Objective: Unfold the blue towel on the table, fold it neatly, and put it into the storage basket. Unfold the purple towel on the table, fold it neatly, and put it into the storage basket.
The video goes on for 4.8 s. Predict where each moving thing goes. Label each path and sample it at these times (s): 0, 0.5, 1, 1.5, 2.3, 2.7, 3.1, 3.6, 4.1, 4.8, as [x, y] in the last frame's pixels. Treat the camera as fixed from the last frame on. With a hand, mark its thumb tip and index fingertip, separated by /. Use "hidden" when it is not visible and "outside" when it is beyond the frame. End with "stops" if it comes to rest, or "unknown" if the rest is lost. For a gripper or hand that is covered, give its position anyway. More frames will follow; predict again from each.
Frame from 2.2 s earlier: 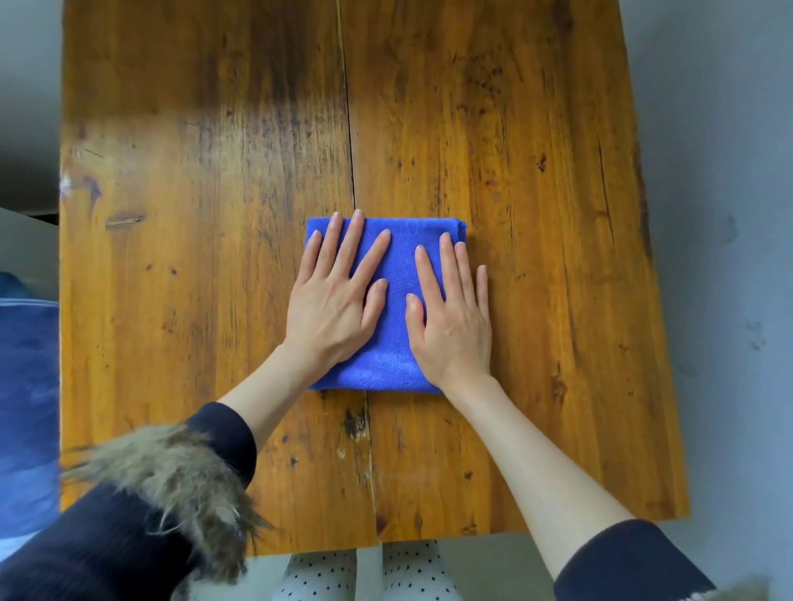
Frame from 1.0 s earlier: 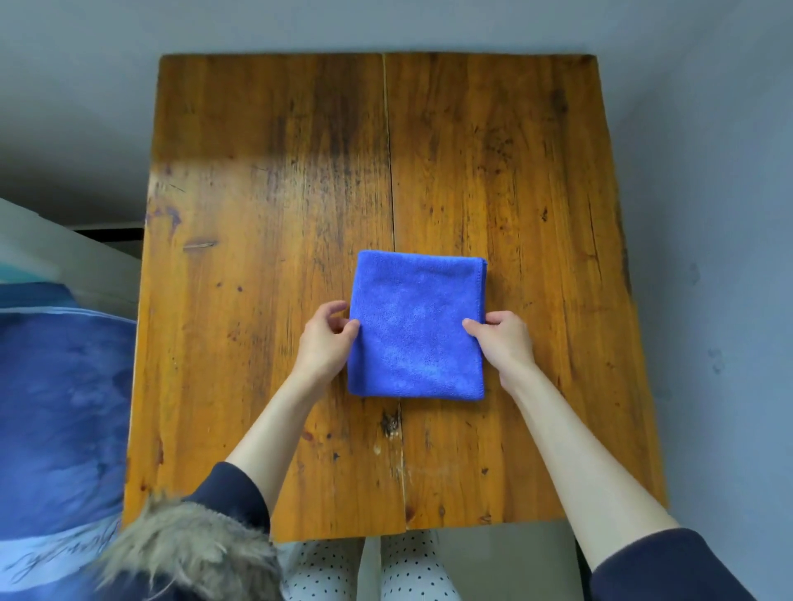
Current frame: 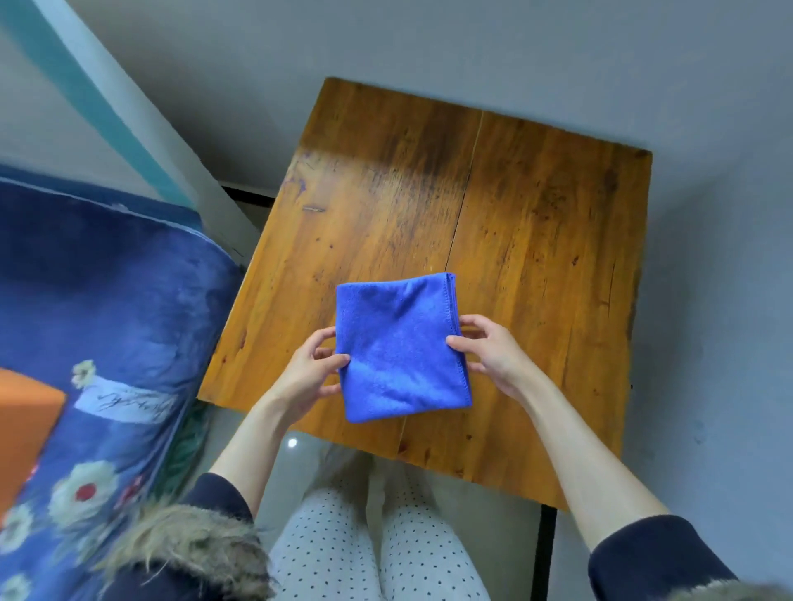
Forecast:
blue towel: [401, 348] [161, 404] outside outside outside outside outside stops
left hand: [350, 358]/[351, 331] [118, 442]/[99, 416] outside outside outside outside outside outside outside outside
right hand: [445, 339]/[446, 322] [219, 363]/[208, 345] outside outside outside outside [10, 415]/outside outside outside outside

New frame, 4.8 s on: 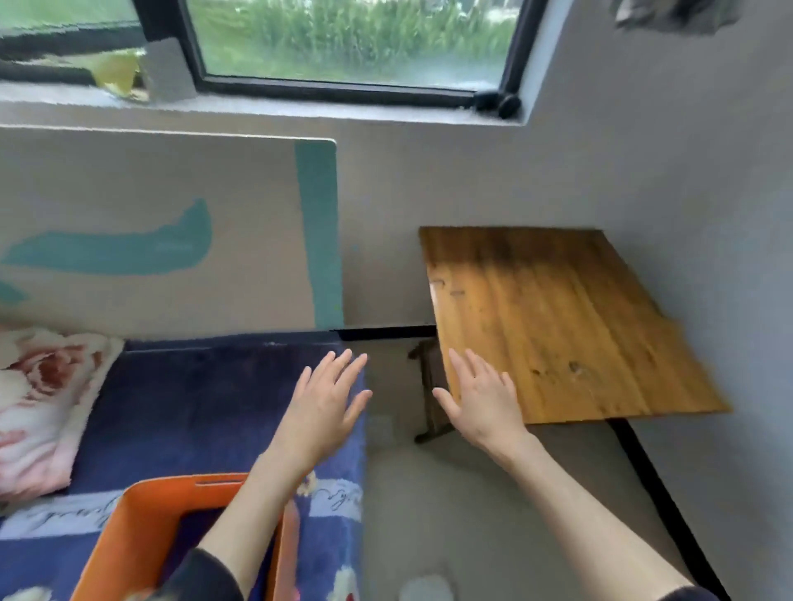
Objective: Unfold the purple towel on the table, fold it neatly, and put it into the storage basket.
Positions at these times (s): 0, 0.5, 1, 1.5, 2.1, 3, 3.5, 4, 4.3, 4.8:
left hand: [365, 387]/[360, 346] [765, 586]/[783, 528] outside outside outside outside unknown
right hand: [436, 382]/[451, 342] outside unknown

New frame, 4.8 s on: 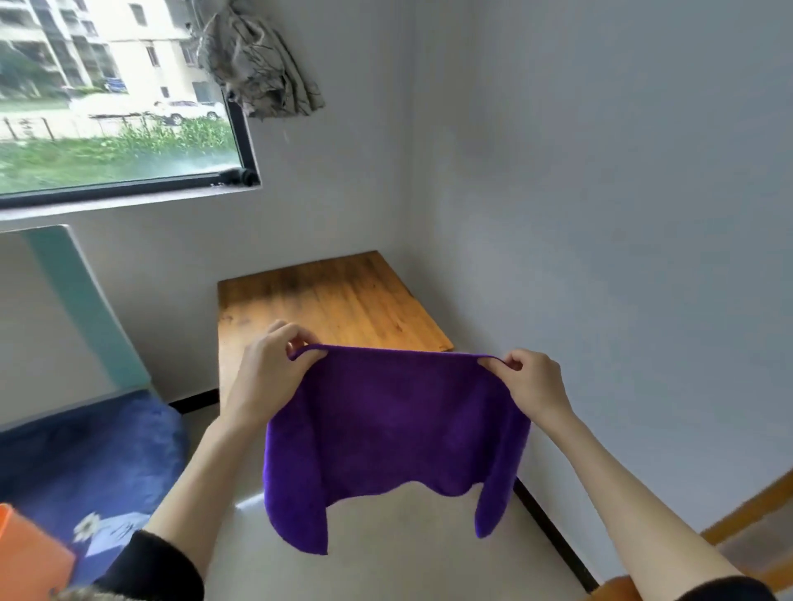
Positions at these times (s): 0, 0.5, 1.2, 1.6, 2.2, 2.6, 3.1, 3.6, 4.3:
purple towel: [399, 424] [323, 379] [343, 317] [333, 321] [331, 305] [330, 315] [333, 319] [320, 304] [322, 312]
left hand: [322, 352]/[320, 351] [245, 338]/[247, 336] [266, 302]/[263, 305] [262, 293]/[261, 295] [260, 281]/[263, 282] [255, 326]/[254, 325] [252, 315]/[255, 314] [232, 305]/[233, 304] [243, 325]/[241, 319]
right hand: [479, 356]/[505, 380] [405, 316]/[404, 319] [392, 273]/[396, 279] [372, 267]/[375, 271] [362, 263]/[363, 264] [320, 302]/[321, 298] [288, 322]/[293, 314] stops

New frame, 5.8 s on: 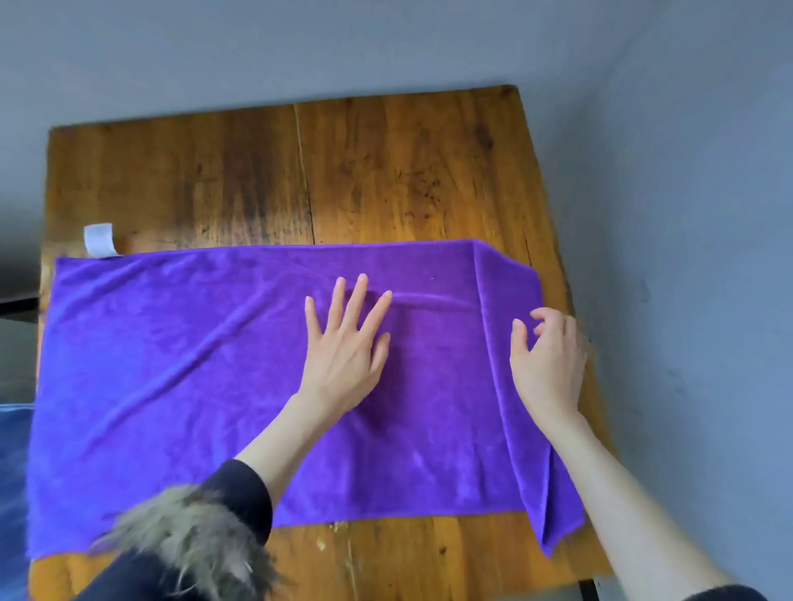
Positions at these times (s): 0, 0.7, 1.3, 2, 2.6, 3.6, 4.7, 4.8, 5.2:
purple towel: [316, 387] [342, 376] [328, 378] [327, 384] [349, 377] [293, 416] [195, 395] [201, 392] [239, 382]
left hand: [383, 334]/[383, 291] [450, 349]/[440, 297] [495, 336]/[479, 302] [484, 280]/[482, 303] [555, 280]/[560, 288] [338, 214]/[352, 230] [120, 419]/[131, 384] [133, 418]/[133, 375] [208, 403]/[177, 347]
right hand: [519, 321]/[533, 315] [571, 294]/[582, 300] [533, 366]/[553, 370] [558, 413]/[558, 402] [555, 405]/[572, 412] [395, 425]/[392, 423] [207, 332]/[224, 298] [225, 326]/[236, 288] [276, 340]/[289, 291]

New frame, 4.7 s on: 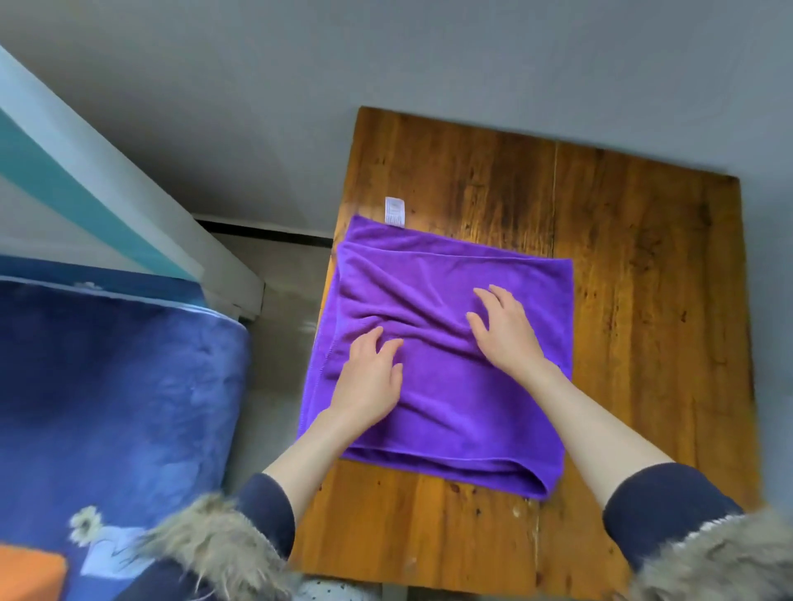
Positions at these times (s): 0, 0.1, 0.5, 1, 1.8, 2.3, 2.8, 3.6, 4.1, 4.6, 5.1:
purple towel: [444, 359] [443, 357] [465, 358] [541, 404] [536, 447] [535, 447] [540, 452] [530, 446] [532, 447] [543, 449] [538, 455]
left hand: [396, 361]/[395, 335] [401, 363]/[396, 328] [451, 368]/[429, 315] [518, 407]/[511, 338] [468, 332]/[487, 294] [484, 329]/[473, 324] [456, 313]/[454, 318] [455, 291]/[449, 291] [452, 301]/[450, 301] [454, 312]/[452, 313] [452, 312]/[456, 317]
right hand: [471, 312]/[479, 288] [477, 311]/[484, 281] [509, 334]/[526, 297] [586, 433]/[624, 406] [634, 361]/[649, 339] [609, 341]/[618, 338] [661, 363]/[664, 370] [656, 343]/[650, 342] [638, 347]/[645, 348] [675, 358]/[672, 354] [672, 356]/[671, 355]

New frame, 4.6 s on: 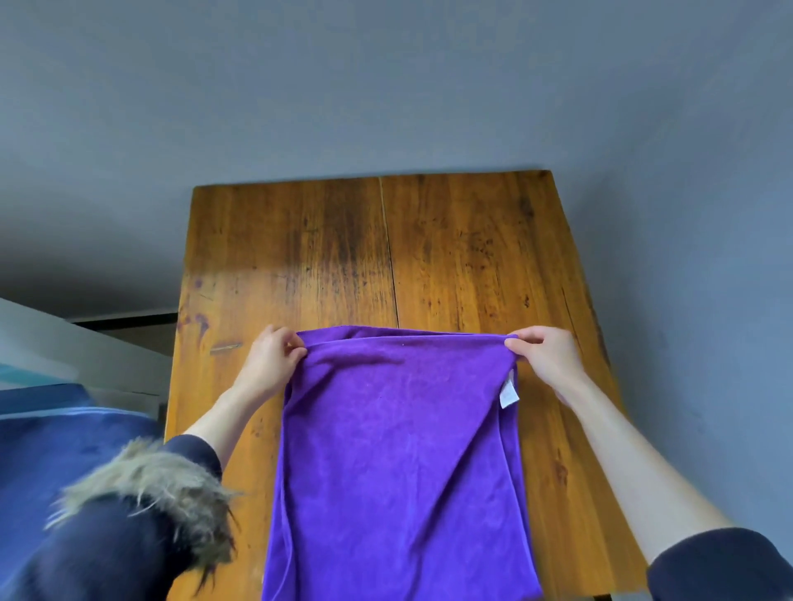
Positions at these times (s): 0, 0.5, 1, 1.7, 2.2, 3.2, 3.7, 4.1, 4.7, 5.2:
purple towel: [403, 465] [401, 472] [401, 468] [329, 116] [287, 196] [280, 189] [315, 153] [333, 185] [362, 418] [369, 381]
left hand: [300, 351]/[299, 353] [301, 351]/[305, 355] [278, 328]/[281, 335] outside outside outside outside [61, 140]/[82, 138] [215, 459]/[220, 470] [230, 348]/[242, 352]
right hand: [506, 342]/[502, 340] [507, 341]/[506, 340] [533, 335]/[529, 334] outside outside outside outside [597, 105]/[571, 100] [527, 451]/[514, 453] [503, 337]/[496, 334]

